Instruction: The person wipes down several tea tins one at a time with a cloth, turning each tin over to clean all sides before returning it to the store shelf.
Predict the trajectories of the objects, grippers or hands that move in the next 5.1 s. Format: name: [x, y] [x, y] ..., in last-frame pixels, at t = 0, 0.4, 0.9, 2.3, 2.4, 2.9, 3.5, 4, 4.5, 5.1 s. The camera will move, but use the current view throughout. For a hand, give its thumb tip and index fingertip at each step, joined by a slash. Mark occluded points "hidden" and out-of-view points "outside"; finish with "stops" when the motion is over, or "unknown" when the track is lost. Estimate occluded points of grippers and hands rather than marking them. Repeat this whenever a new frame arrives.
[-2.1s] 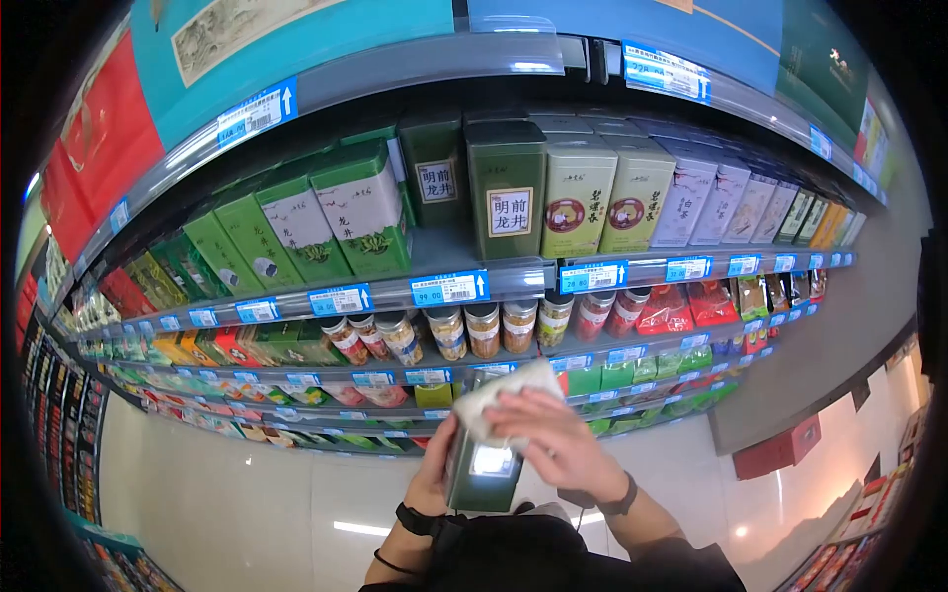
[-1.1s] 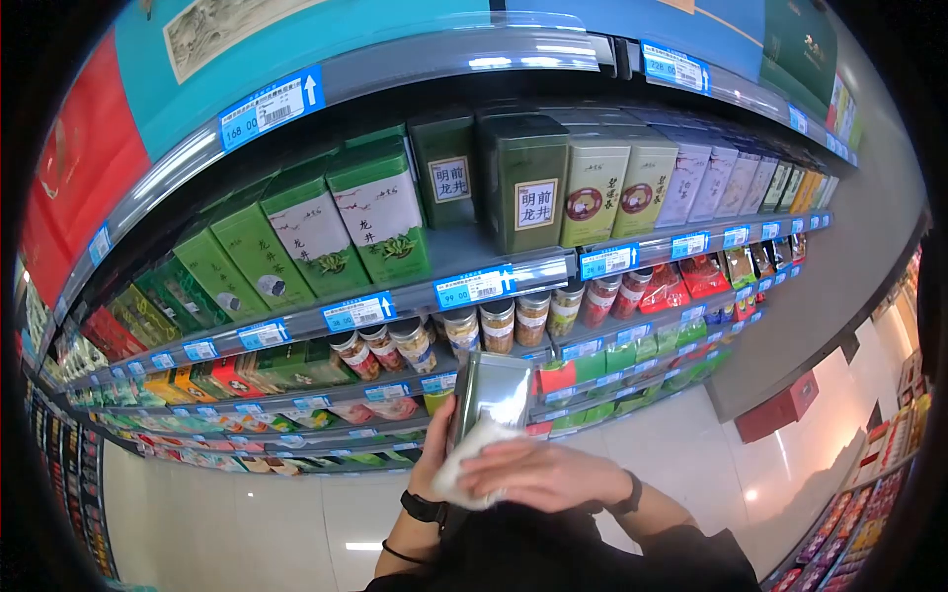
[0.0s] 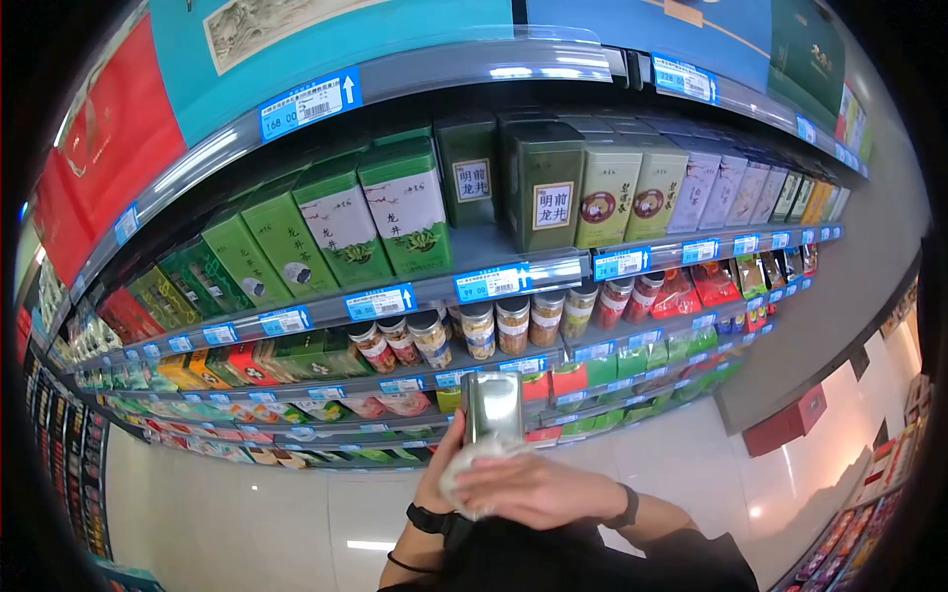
dark green tea tin: [492, 426] [495, 416] [477, 426] [489, 394] [487, 394] [482, 422] [488, 424] [487, 430] [489, 414] [485, 391]
white cleaning cloth: [474, 471] [484, 448] [500, 415] [461, 457] [464, 450] [494, 378] [497, 373] [495, 393] [477, 442] [497, 430]
left hand: [455, 414]/[505, 410] [454, 407]/[489, 397] [446, 413]/[477, 405] [454, 392]/[489, 387] [450, 404]/[485, 399] [446, 409]/[481, 395] [448, 402]/[478, 391] [447, 395]/[481, 391] [448, 401]/[483, 397] [440, 391]/[478, 380]
right hand: [495, 503]/[470, 495] [507, 480]/[483, 472] [524, 447]/[503, 433] [481, 491]/[454, 484] [489, 482]/[463, 475] [507, 423]/[486, 414] [517, 404]/[498, 388] [506, 429]/[484, 415] [504, 477]/[476, 471] [522, 458]/[499, 455]

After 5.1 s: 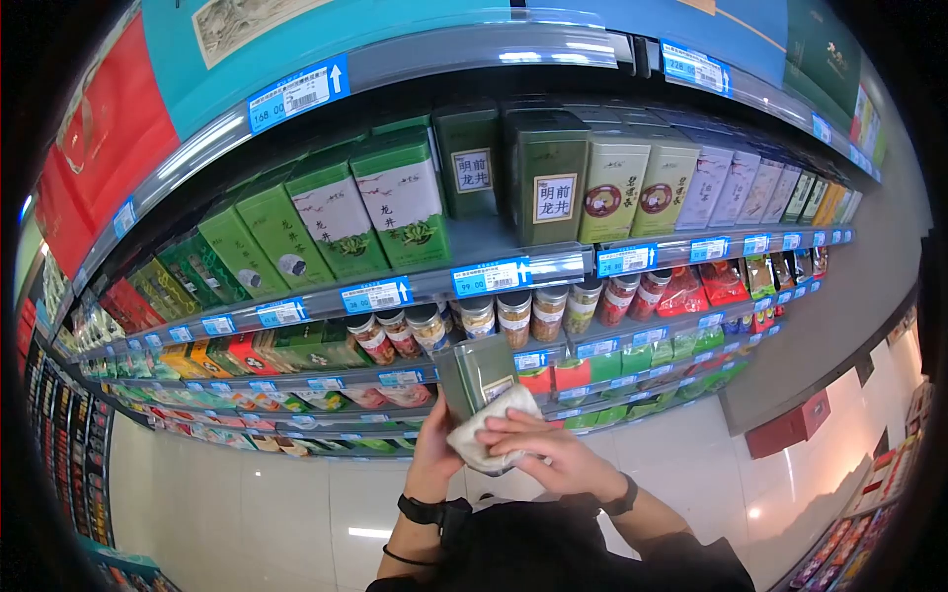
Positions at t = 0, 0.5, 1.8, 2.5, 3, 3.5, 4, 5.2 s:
dark green tea tin: [481, 388] [498, 402] [493, 286] [476, 205] [470, 194] [466, 191] stops
dark green tea tin: [548, 179] [548, 179] [548, 179] [548, 179] [548, 179] [548, 179] [548, 179] [541, 371]
white cleaning cloth: [490, 431] [512, 427] hidden [505, 290] [509, 285] [543, 285] [588, 275] [628, 410]
left hand: [436, 386]/[475, 376] [469, 394]/[500, 392] [484, 320]/[446, 244] [454, 256]/[433, 221] [465, 246]/[444, 208] [501, 235]/[494, 198] [562, 177]/[542, 126] [516, 386]/[549, 357]
right hand: [515, 460]/[492, 456] [525, 458]/[507, 451] [554, 331]/[541, 313] [531, 283]/[518, 269] [523, 279]/[506, 265] [561, 276]/[546, 262] [610, 265]/[597, 253] [646, 389]/[626, 382]

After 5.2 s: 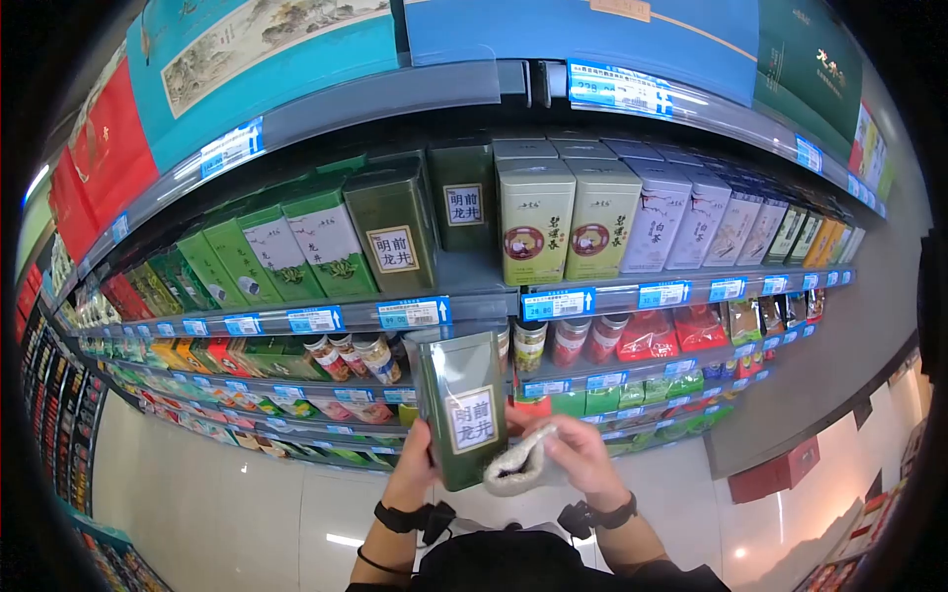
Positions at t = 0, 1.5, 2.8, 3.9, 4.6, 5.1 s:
dark green tea tin: [462, 407] hidden [474, 448] [469, 466] [474, 487] [473, 495]
white cleaning cloth: [520, 462] [511, 435] [469, 495] [497, 462] [488, 456] [482, 472]
left hand: [413, 420]/[462, 396] [463, 456]/[486, 455] [438, 455]/[481, 458] [430, 461]/[452, 448] [434, 459]/[471, 453] [436, 466]/[463, 453]
right hand: [544, 444]/[523, 434] [516, 481]/[496, 471] [483, 531]/[463, 523] [514, 497]/[496, 487] [496, 496]/[476, 481] [503, 508]/[486, 495]

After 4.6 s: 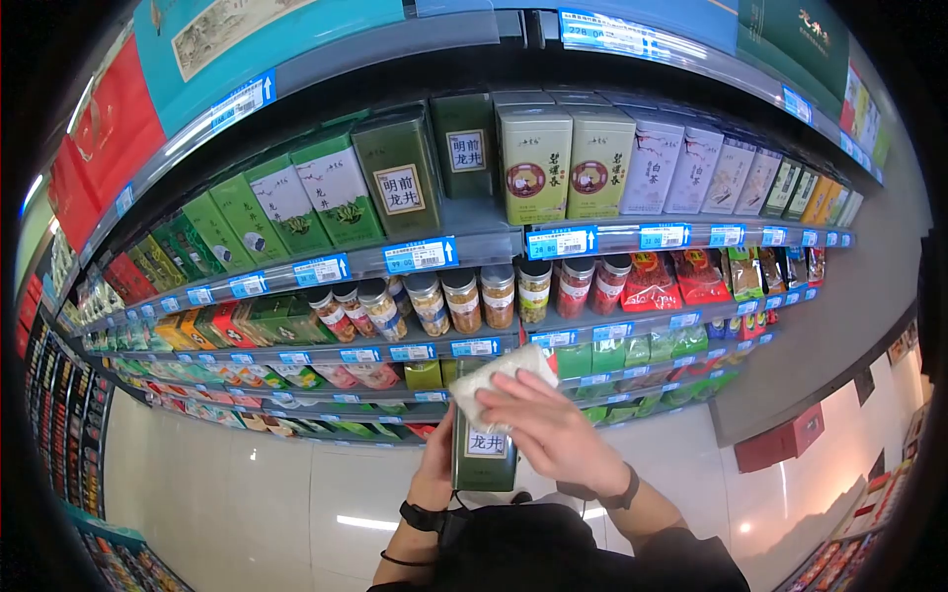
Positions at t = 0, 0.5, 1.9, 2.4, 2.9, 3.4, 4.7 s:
dark green tea tin: [484, 437] [483, 445] [448, 350] [475, 265] [480, 229] [469, 167] [462, 160]
white cleaning cloth: [499, 386] [494, 404] [541, 399] [522, 356] [502, 313] [483, 270] [498, 272]
left hand: [443, 404]/[481, 399] [446, 411]/[472, 399] [466, 397]/[436, 346] [458, 288]/[433, 223] [449, 248]/[417, 206] [448, 211]/[421, 187] [465, 221]/[439, 187]
right hand: [509, 430]/[488, 413] [517, 443]/[499, 428] [563, 397]/[548, 386] [521, 332]/[516, 316] [501, 293]/[493, 273] [506, 263]/[498, 251] [501, 261]/[491, 253]

